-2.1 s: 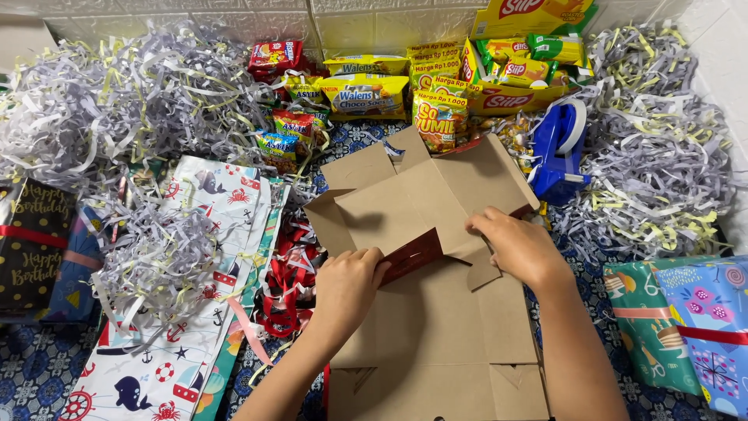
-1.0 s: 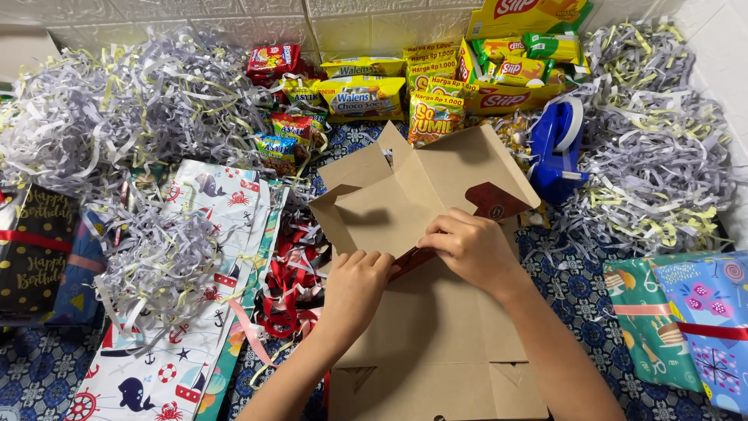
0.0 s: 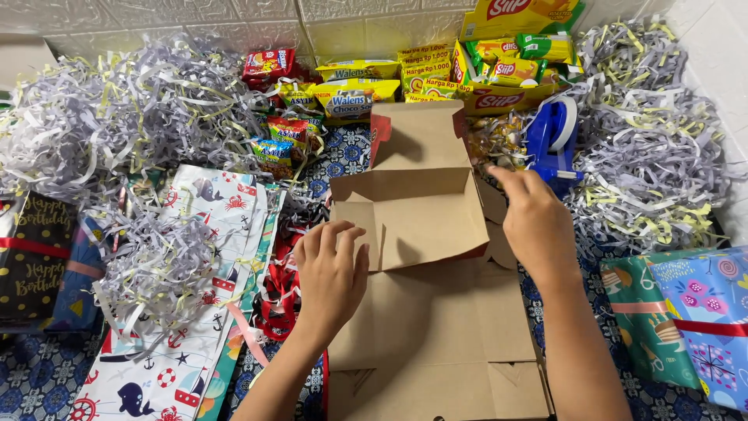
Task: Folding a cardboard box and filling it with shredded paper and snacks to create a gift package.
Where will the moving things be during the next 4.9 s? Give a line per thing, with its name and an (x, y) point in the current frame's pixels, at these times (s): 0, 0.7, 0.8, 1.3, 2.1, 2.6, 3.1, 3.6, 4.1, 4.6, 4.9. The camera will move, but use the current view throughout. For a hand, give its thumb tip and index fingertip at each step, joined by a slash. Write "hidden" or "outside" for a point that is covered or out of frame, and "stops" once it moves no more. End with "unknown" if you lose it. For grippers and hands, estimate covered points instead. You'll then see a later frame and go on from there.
small brown cardboard box with patterned lid: (415, 205) (413, 211) (412, 210) (405, 219) (397, 220) (396, 214) (382, 213) stops
left hand: (363, 246)/(361, 234) (340, 269)/(345, 254) (349, 275)/(346, 254) (389, 276)/(379, 274) (368, 275)/(360, 281) (369, 270)/(361, 268) (372, 271)/(360, 271) (379, 272)/(373, 275) (378, 274)/(374, 276) (352, 263)/(366, 258) (351, 265)/(362, 262)
right hand: (517, 192)/(493, 175) (492, 194)/(484, 186) (492, 192)/(482, 184) (473, 190)/(470, 181) (455, 304)/(435, 289) (446, 296)/(438, 290) (440, 284)/(443, 288) (422, 274)/(427, 272) (419, 276)/(424, 271) (423, 267)/(427, 262) (423, 265)/(428, 258)

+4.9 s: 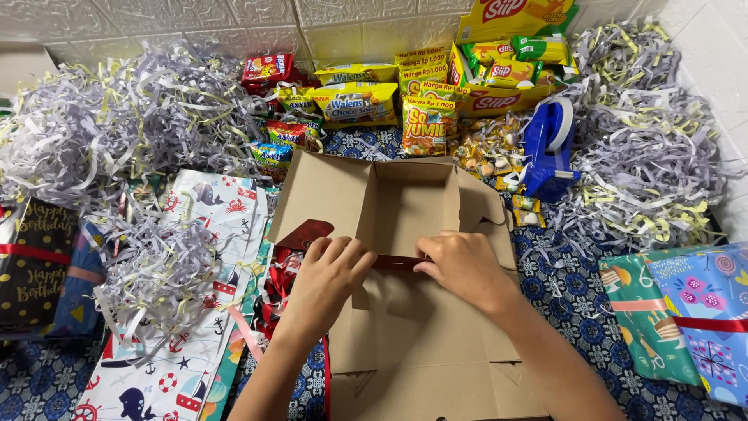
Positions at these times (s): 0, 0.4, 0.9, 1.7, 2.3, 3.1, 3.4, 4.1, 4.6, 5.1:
small brown cardboard box with patterned lid: (380, 210) (381, 209) (380, 210) (380, 211) (380, 211) (380, 211) (379, 212) (379, 215) (400, 206) (407, 224)
left hand: (351, 266)/(361, 263) (386, 264)/(384, 270) (369, 258)/(369, 259) (382, 264)/(374, 258) (387, 260)/(383, 261) (381, 260)/(382, 272) (376, 260)/(381, 274) (397, 268)/(395, 276) (381, 255)/(359, 236) (366, 249)/(348, 219)
right hand: (423, 266)/(427, 259) (417, 267)/(425, 264) (409, 272)/(420, 270) (412, 261)/(420, 272) (410, 265)/(417, 267) (410, 262)/(418, 267) (412, 259)/(419, 269) (413, 278)/(417, 274) (389, 306)/(395, 285) (450, 217)/(468, 183)

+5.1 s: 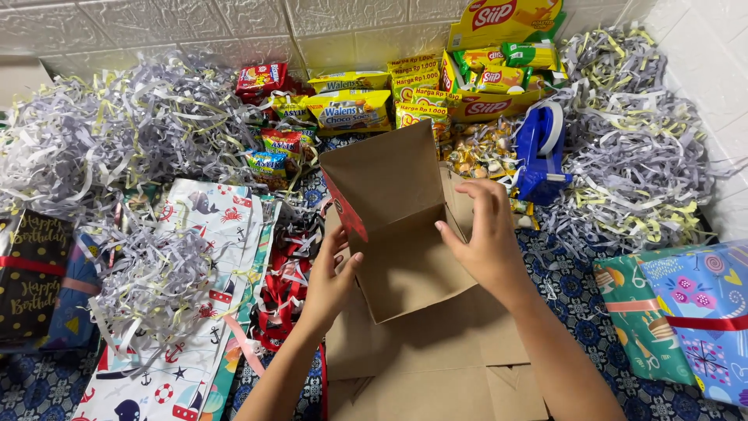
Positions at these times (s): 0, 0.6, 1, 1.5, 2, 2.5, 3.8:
left hand: (360, 256)/(342, 226) (376, 260)/(341, 215) (324, 255)/(331, 213) (329, 280)/(359, 250) (394, 289)/(374, 248) (391, 282)/(390, 245) (389, 275)/(378, 242)
right hand: (442, 222)/(458, 188) (476, 219)/(465, 195) (476, 204)/(457, 205) (482, 221)/(455, 213) (429, 274)/(419, 245) (434, 275)/(421, 249) (422, 268)/(427, 228)

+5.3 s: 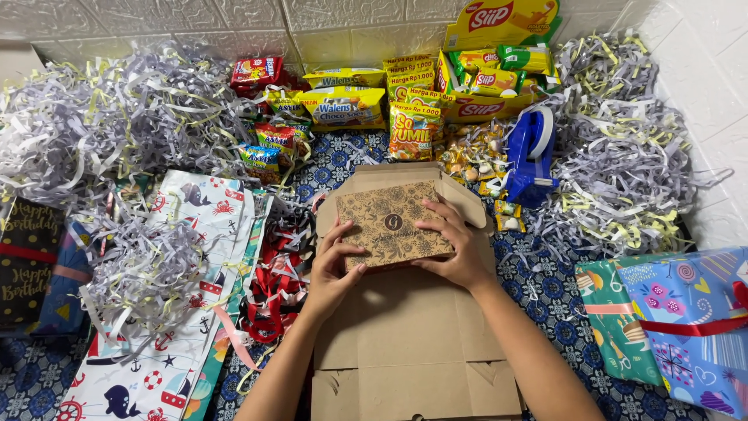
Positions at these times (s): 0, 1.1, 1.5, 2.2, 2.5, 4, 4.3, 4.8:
left hand: (367, 264)/(364, 251) (364, 261)/(369, 254) (382, 270)/(372, 255) (375, 270)/(371, 257) (347, 258)/(341, 224) (378, 272)/(367, 242) (377, 273)/(373, 254) (379, 270)/(333, 218)
right hand: (409, 264)/(416, 226) (409, 267)/(414, 229) (425, 257)/(413, 235) (436, 268)/(417, 238) (443, 253)/(423, 222) (413, 269)/(405, 244) (412, 267)/(408, 244) (419, 255)/(429, 203)

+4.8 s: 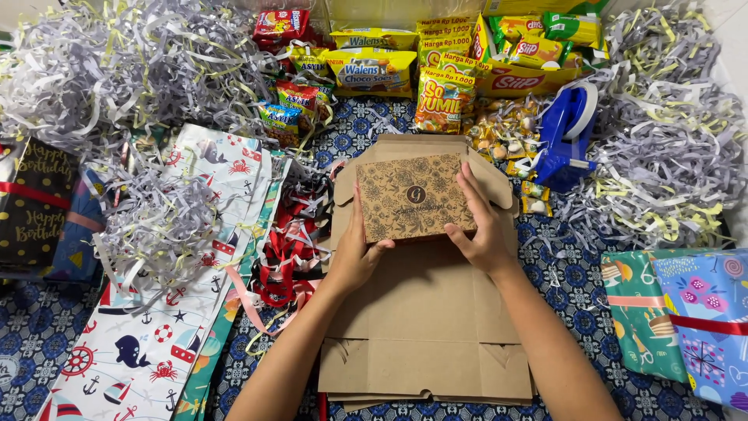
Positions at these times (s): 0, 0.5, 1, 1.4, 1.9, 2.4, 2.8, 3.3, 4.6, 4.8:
small brown cardboard box with patterned lid: (415, 196) (414, 194) (411, 207) (407, 211) (410, 220) (410, 214) stops
left hand: (401, 240)/(355, 183) (391, 236)/(394, 218) (336, 235)/(341, 175) (363, 234)/(346, 195) (362, 231)/(351, 185) (363, 231)/(349, 187) (363, 226)/(352, 188) (362, 225)/(353, 188) (365, 224)/(354, 192) (365, 223)/(357, 194)
right hand: (444, 228)/(458, 174) (439, 233)/(434, 214) (449, 229)/(445, 201) (445, 113)/(441, 126) (445, 136)/(448, 141) (465, 168)/(464, 160) (446, 203)/(442, 189) (400, 197)/(409, 196) (377, 196)/(379, 191) (379, 196)/(379, 196)

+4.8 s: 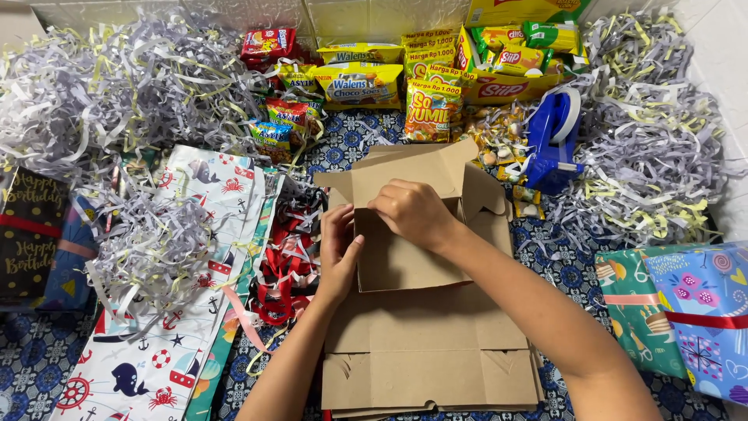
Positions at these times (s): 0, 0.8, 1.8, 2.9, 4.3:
left hand: (362, 236)/(352, 207) (358, 234)/(351, 212) (358, 236)/(352, 214) (357, 235)/(348, 212) (317, 233)/(312, 212)
right hand: (374, 209)/(374, 208) (449, 199)/(450, 203) (446, 200)/(431, 208) (383, 218)/(384, 207) (596, 193)/(621, 171)

